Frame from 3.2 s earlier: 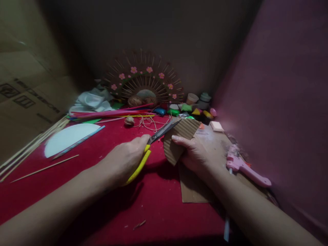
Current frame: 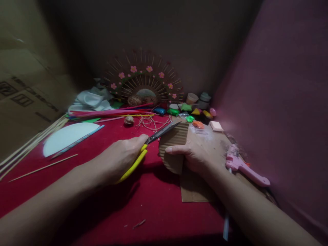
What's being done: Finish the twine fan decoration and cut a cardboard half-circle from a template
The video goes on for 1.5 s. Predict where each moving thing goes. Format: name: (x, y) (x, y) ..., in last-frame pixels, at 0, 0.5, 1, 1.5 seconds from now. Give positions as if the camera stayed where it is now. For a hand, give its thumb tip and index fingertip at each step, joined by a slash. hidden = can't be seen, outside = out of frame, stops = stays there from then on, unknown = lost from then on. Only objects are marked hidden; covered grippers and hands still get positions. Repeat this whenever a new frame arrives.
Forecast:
right hand: (168, 152)/(165, 139) (168, 152)/(167, 138) (178, 130)/(178, 130) (175, 133)/(174, 133)

